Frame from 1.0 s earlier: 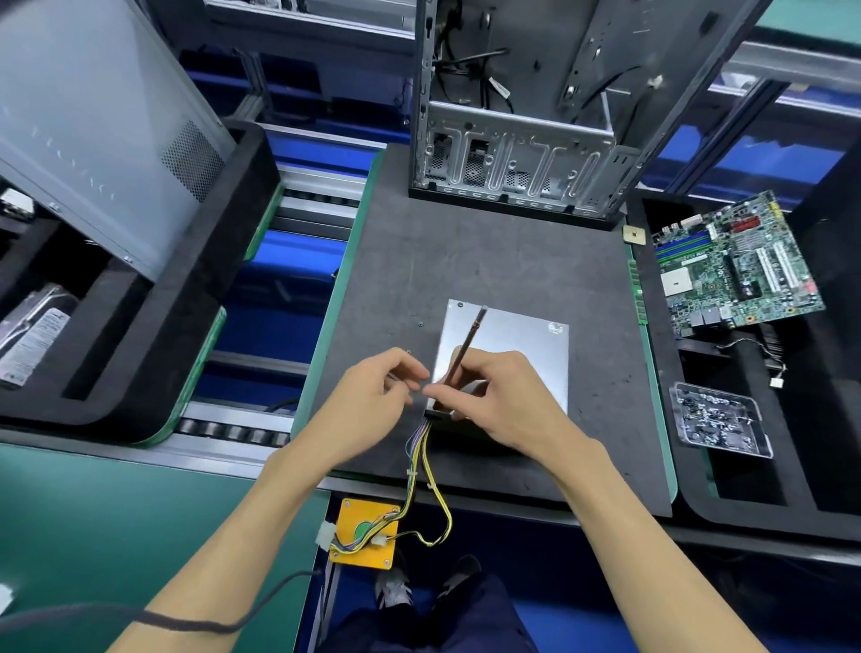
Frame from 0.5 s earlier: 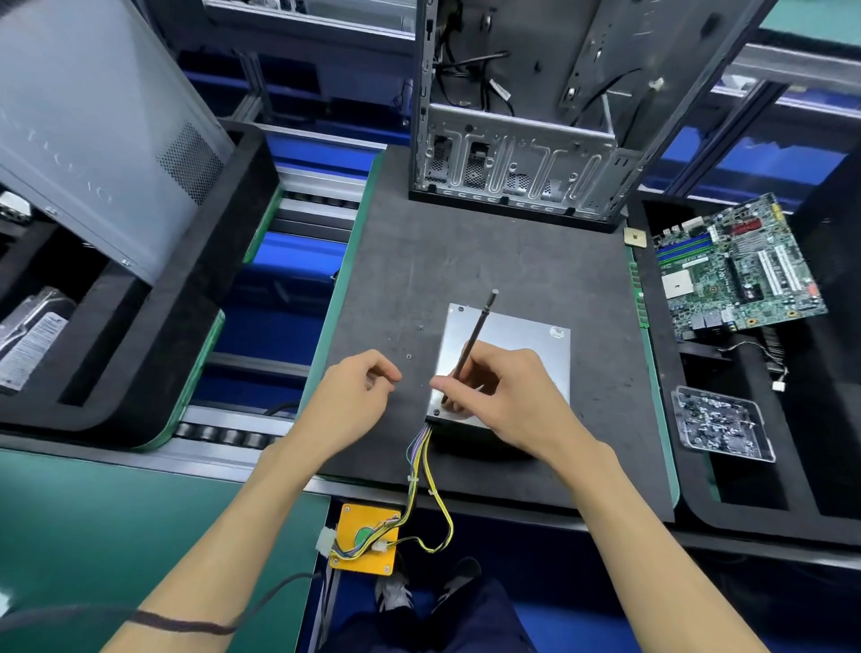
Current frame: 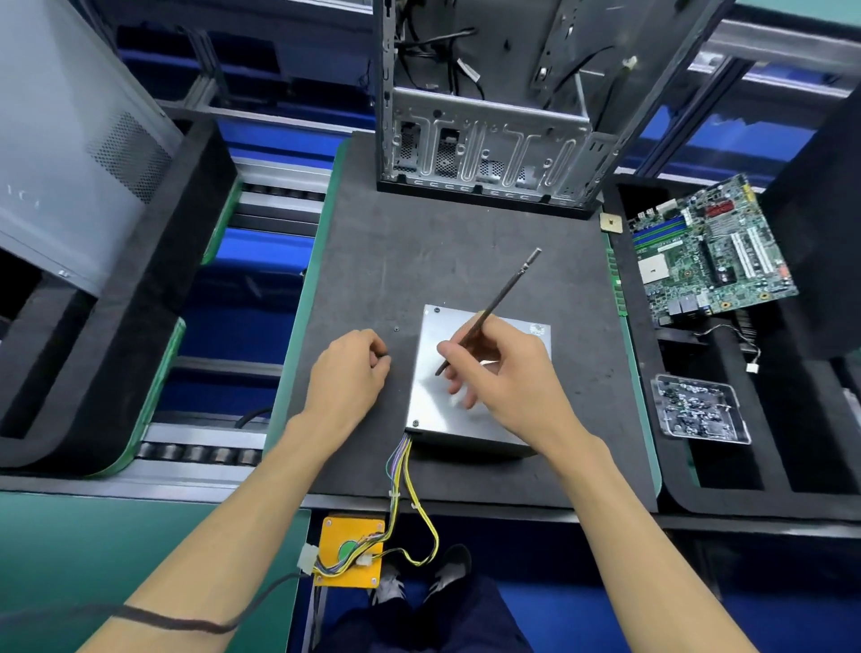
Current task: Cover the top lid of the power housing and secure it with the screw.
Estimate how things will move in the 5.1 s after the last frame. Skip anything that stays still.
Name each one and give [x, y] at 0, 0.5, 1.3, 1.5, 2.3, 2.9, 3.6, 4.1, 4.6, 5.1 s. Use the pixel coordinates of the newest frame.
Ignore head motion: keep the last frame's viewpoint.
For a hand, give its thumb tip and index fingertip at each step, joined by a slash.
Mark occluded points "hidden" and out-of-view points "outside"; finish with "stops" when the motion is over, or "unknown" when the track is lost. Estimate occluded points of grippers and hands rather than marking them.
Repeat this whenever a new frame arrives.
long thin screwdriver bit: [490, 310] [524, 316] [572, 373] [609, 397] [628, 404] [604, 402] [577, 415] [561, 394] [585, 411] [558, 407]
small screw: hidden [417, 326] [467, 386] [499, 402] [554, 442] [551, 443] hidden hidden hidden hidden
left hand: [384, 357]/[383, 359] [409, 329]/[420, 322] [458, 389]/[465, 382] [485, 401]/[497, 402] [510, 411]/[517, 401] [512, 429]/[516, 410] [528, 415]/[536, 411] [587, 411]/[613, 372] [596, 422]/[636, 368] [581, 401]/[608, 346]
right hand: [444, 349]/[453, 356] [469, 320]/[463, 315] [502, 381]/[499, 382] [531, 398]/[531, 402] [574, 422]/[571, 433] [562, 428]/[559, 432] [538, 431]/[570, 450] [547, 435]/[549, 413] [546, 430]/[562, 443] [541, 429]/[537, 417]

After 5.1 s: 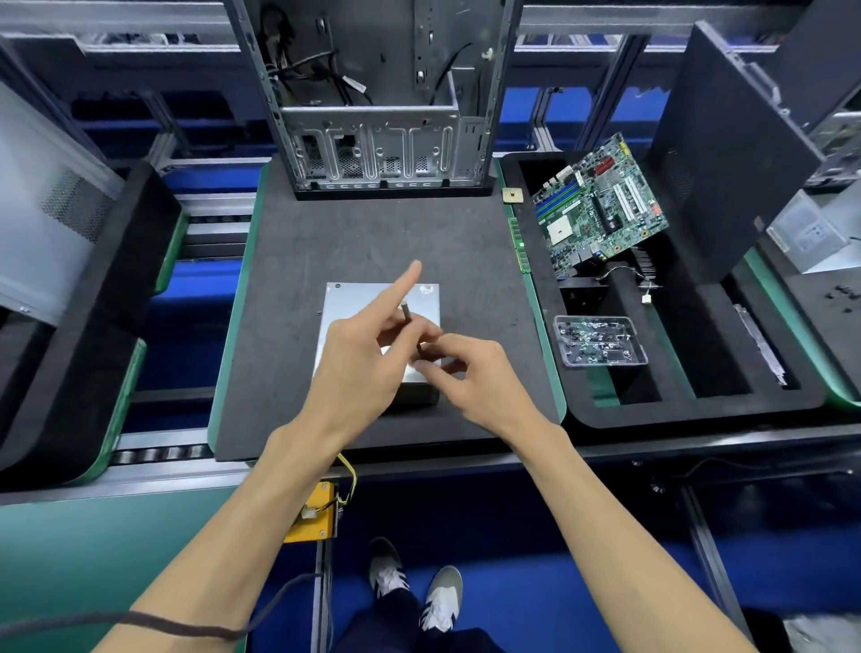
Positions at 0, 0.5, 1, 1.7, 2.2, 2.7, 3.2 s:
silver power supply with cables: [379, 337] [379, 337] [379, 337] [379, 337] [380, 323] [375, 306] [377, 311]
long thin screwdriver bit: [414, 337] [457, 361] [440, 345] [479, 269] [458, 279] [447, 267] [454, 322]
small screw: hidden hidden hidden [429, 377] [432, 369] [427, 350] [429, 356]
left hand: [417, 324]/[427, 275] [468, 365]/[460, 350] [450, 340]/[448, 337] [341, 314]/[333, 289] [349, 311]/[354, 317] [339, 292]/[342, 299] [318, 287]/[329, 311]
right hand: [419, 363]/[410, 353] [427, 366]/[440, 360] [426, 365]/[426, 362] [475, 293]/[472, 327] [431, 311]/[442, 314] [450, 285]/[439, 300] [452, 338]/[464, 325]

